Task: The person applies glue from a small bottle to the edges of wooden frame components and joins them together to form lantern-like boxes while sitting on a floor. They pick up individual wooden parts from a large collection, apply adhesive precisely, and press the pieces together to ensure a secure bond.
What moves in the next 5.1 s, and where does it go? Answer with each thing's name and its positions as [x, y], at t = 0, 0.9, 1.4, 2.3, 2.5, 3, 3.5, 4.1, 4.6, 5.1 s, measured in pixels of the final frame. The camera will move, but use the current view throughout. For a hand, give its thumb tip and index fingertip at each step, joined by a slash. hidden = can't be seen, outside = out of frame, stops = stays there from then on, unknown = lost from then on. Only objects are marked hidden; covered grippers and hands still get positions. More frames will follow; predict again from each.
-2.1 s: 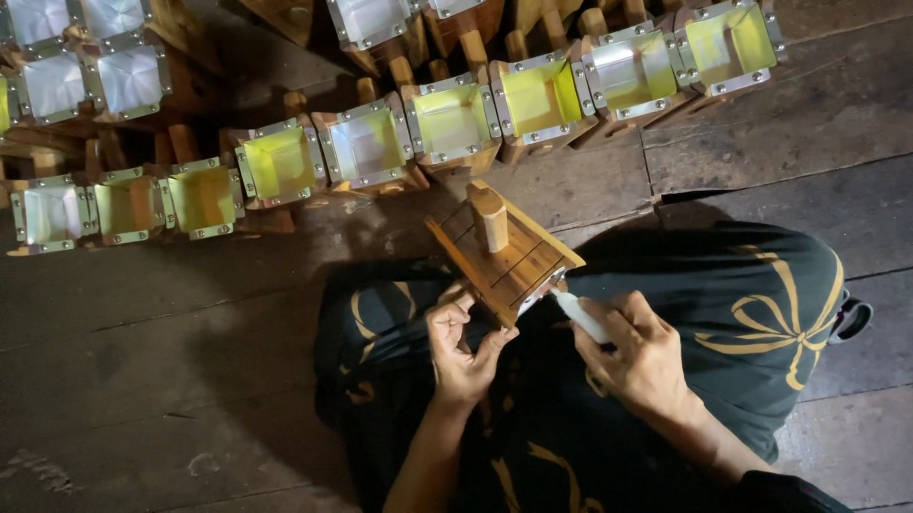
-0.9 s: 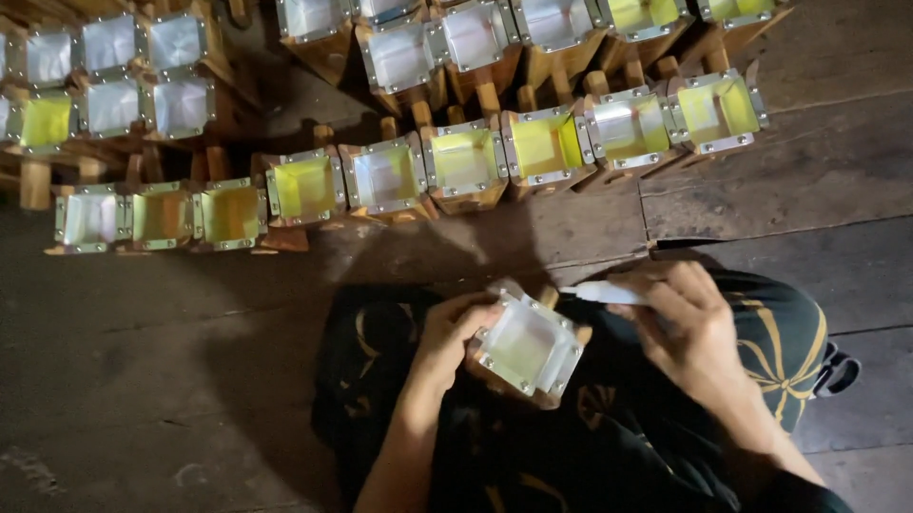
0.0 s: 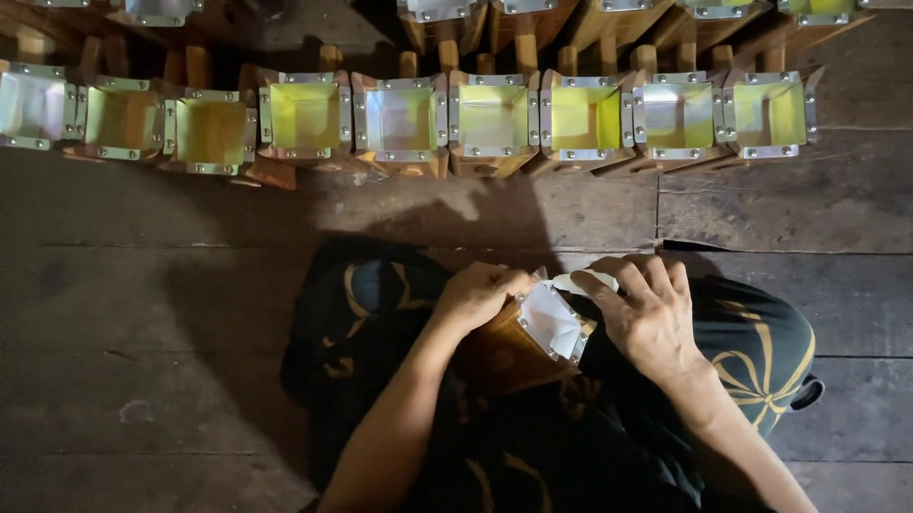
wooden box with metal-rimmed clear top: [528, 336] [526, 335] [529, 336] [546, 333] stops
small white glue bottle: [585, 282] [571, 282] [606, 286] [618, 305] [608, 304] [602, 301] [600, 300] [603, 303] [603, 288] hidden
left hand: [535, 281]/[528, 301] [528, 280]/[525, 299] [530, 275]/[527, 292] [529, 384]/[506, 269] [532, 383]/[510, 267] [535, 393]/[515, 271] [536, 392]/[514, 270] [533, 396]/[516, 272] [513, 390]/[508, 266] [515, 388]/[509, 267]
right hand: [610, 285]/[588, 287] [585, 297]/[587, 299] [600, 293]/[611, 278] [635, 311]/[623, 295] [634, 313]/[611, 294] [624, 302]/[611, 313] [631, 309]/[598, 300] [630, 305]/[606, 305] [604, 294]/[600, 309] [569, 287]/[578, 300]

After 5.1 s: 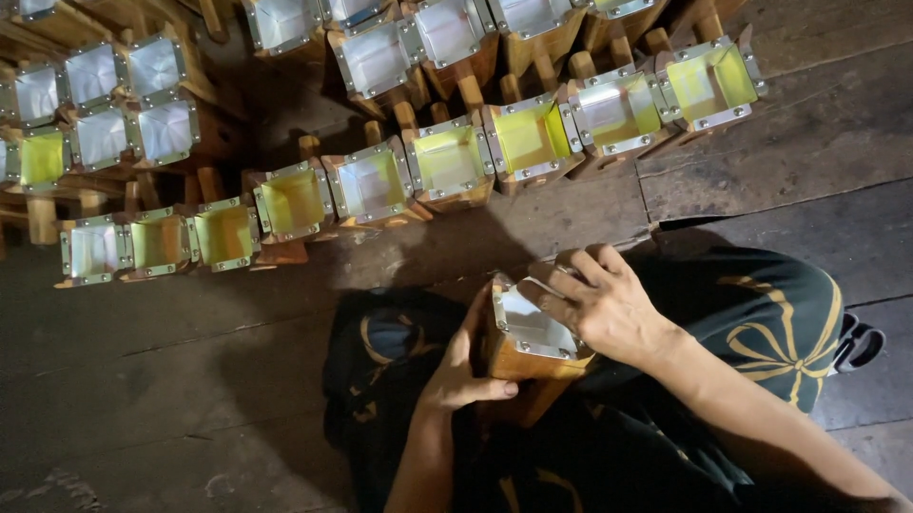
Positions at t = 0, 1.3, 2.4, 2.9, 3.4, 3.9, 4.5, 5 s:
wooden box with metal-rimmed clear top: [534, 339] [508, 308] [492, 309] [492, 310] [525, 295] [528, 292] [505, 298] [507, 298]
small white glue bottle: hidden [590, 291] [572, 298] [578, 297] [582, 278] [588, 274] [558, 272] [562, 272]
left hand: [514, 397]/[493, 285] [515, 365]/[497, 317] [516, 369]/[509, 315] [517, 333]/[526, 331] [532, 339]/[502, 325] [486, 318]/[480, 308] [467, 305]/[450, 296] [483, 309]/[448, 306]
right hand: [532, 294]/[548, 303] [604, 292]/[592, 275] [602, 302]/[576, 281] [604, 296]/[583, 290] [580, 285]/[579, 281] [581, 279]/[590, 268] [556, 277]/[560, 270] [558, 280]/[565, 270]

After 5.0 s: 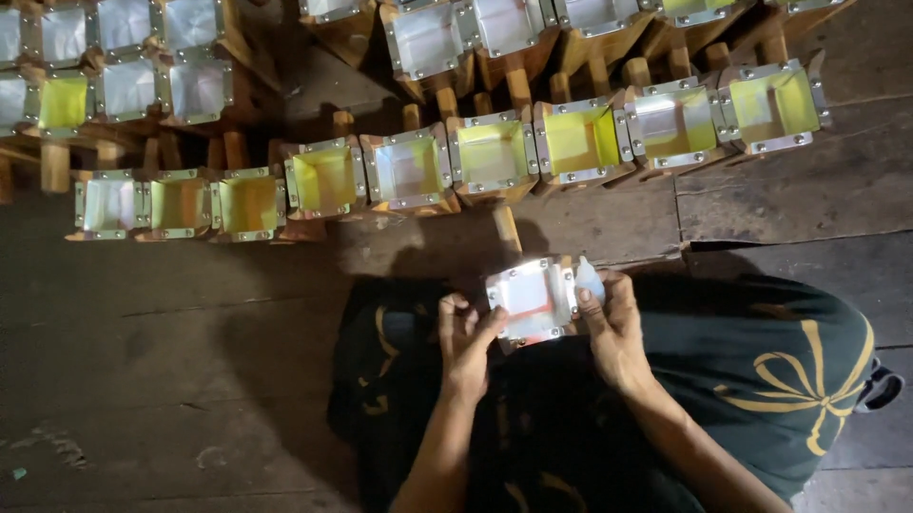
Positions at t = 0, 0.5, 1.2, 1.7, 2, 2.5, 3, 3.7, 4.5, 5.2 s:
wooden box with metal-rimmed clear top: [531, 301] [491, 285] [492, 286] [490, 287] [490, 286] [495, 287] [491, 285] [516, 287] [527, 282] [534, 313]
small white glue bottle: [589, 281] [588, 328] [572, 327] [567, 324] [565, 324] [568, 325] [571, 325] [596, 340] [555, 376] [612, 243]
left hand: [506, 309]/[468, 302] [520, 325]/[470, 324] [529, 330]/[475, 333] [531, 332]/[479, 336] [535, 333]/[484, 338] [536, 335]/[487, 339] [532, 332]/[480, 336] [512, 345]/[470, 336] [523, 345]/[480, 342] [498, 336]/[469, 327]
right hand: [585, 289]/[591, 279] [584, 338]/[593, 322] [573, 331]/[576, 320] [570, 329]/[573, 319] [569, 327]/[570, 317] [571, 328]/[575, 321] [573, 329]/[580, 320] [591, 351]/[601, 338] [548, 379]/[553, 362] [605, 255]/[620, 252]

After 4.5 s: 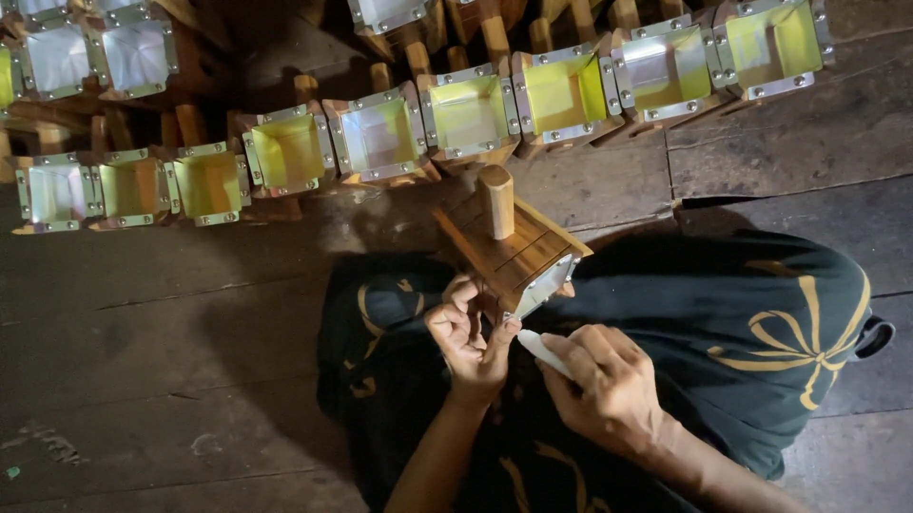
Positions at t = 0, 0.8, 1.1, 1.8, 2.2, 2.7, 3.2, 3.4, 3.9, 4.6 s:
wooden box with metal-rimmed clear top: [514, 254] [523, 284] [499, 269] [520, 293] [533, 304] [530, 355] [489, 368] [554, 279] outside outside
small white glue bottle: [545, 352] [602, 206] [572, 213] stops
left hand: [511, 321]/[466, 320] [486, 311]/[456, 303] [474, 276]/[485, 280] [478, 309]/[463, 301] [499, 318]/[466, 305] [512, 357]/[478, 314] [473, 354]/[458, 311] [374, 287]/[377, 280] [376, 274]/[390, 268] [392, 262]/[403, 261]
right hand: [538, 355]/[543, 336] [596, 218]/[611, 214] [581, 223]/[585, 200] [568, 300]/[569, 247] [567, 291]/[579, 257] [534, 340]/[518, 278] unknown

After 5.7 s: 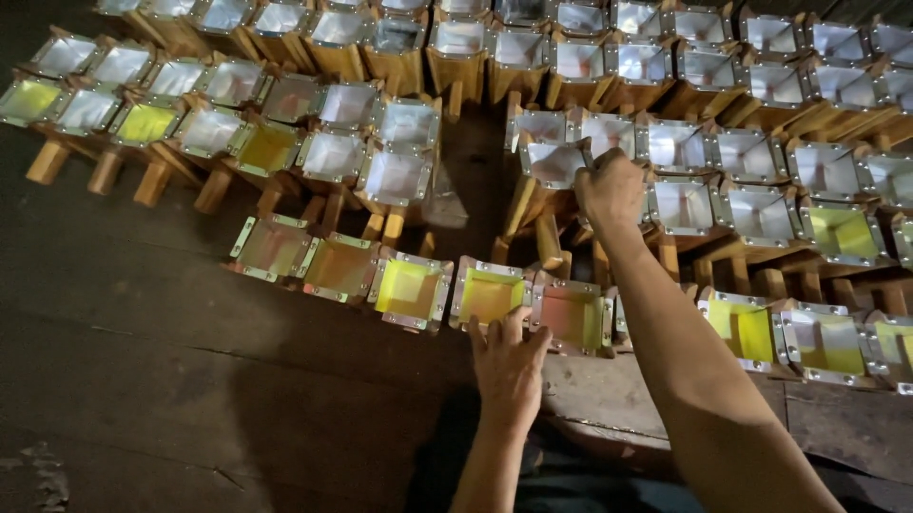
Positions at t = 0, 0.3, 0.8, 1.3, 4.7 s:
wooden box with metal-rimmed clear top: [551, 171] [543, 181] [535, 201] [550, 193] [546, 169]
left hand: [542, 340]/[544, 332] [540, 345]/[541, 330] [550, 330]/[547, 318] [526, 346]/[510, 321] [531, 218]/[532, 188]
right hand: [595, 181]/[595, 183] [578, 189]/[583, 193] [524, 253]/[529, 259] [530, 235]/[523, 239] unknown

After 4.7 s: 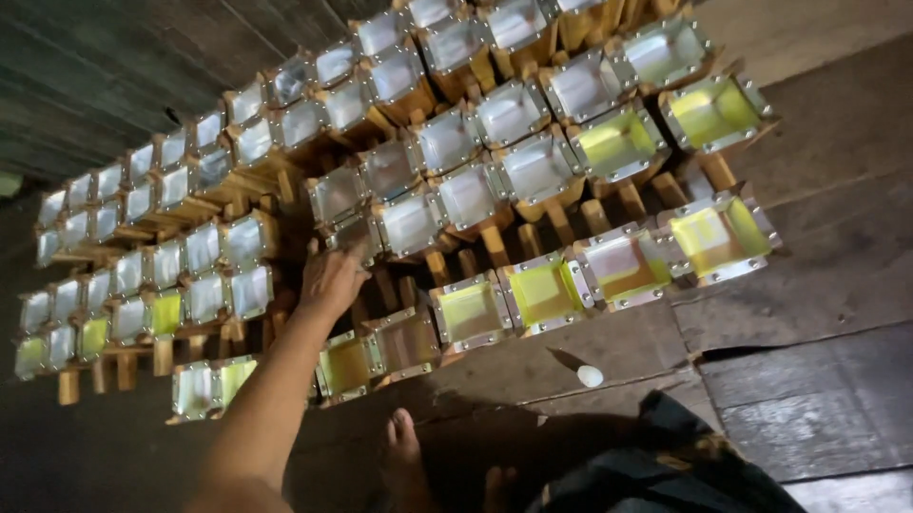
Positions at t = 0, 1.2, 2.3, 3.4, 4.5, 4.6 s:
wooden box with metal-rimmed clear top: [349, 239] [352, 260] stops
small white glue bottle: [589, 376] [605, 375] outside [443, 407] [367, 453] [367, 453]
wooden box with metal-rimmed clear top: [251, 292] [251, 292] [260, 292] [286, 272] [320, 487] [324, 497]
left hand: [371, 277]/[362, 251] [379, 351]/[381, 322] [255, 364]/[253, 331] [266, 320]/[263, 306] outside outside

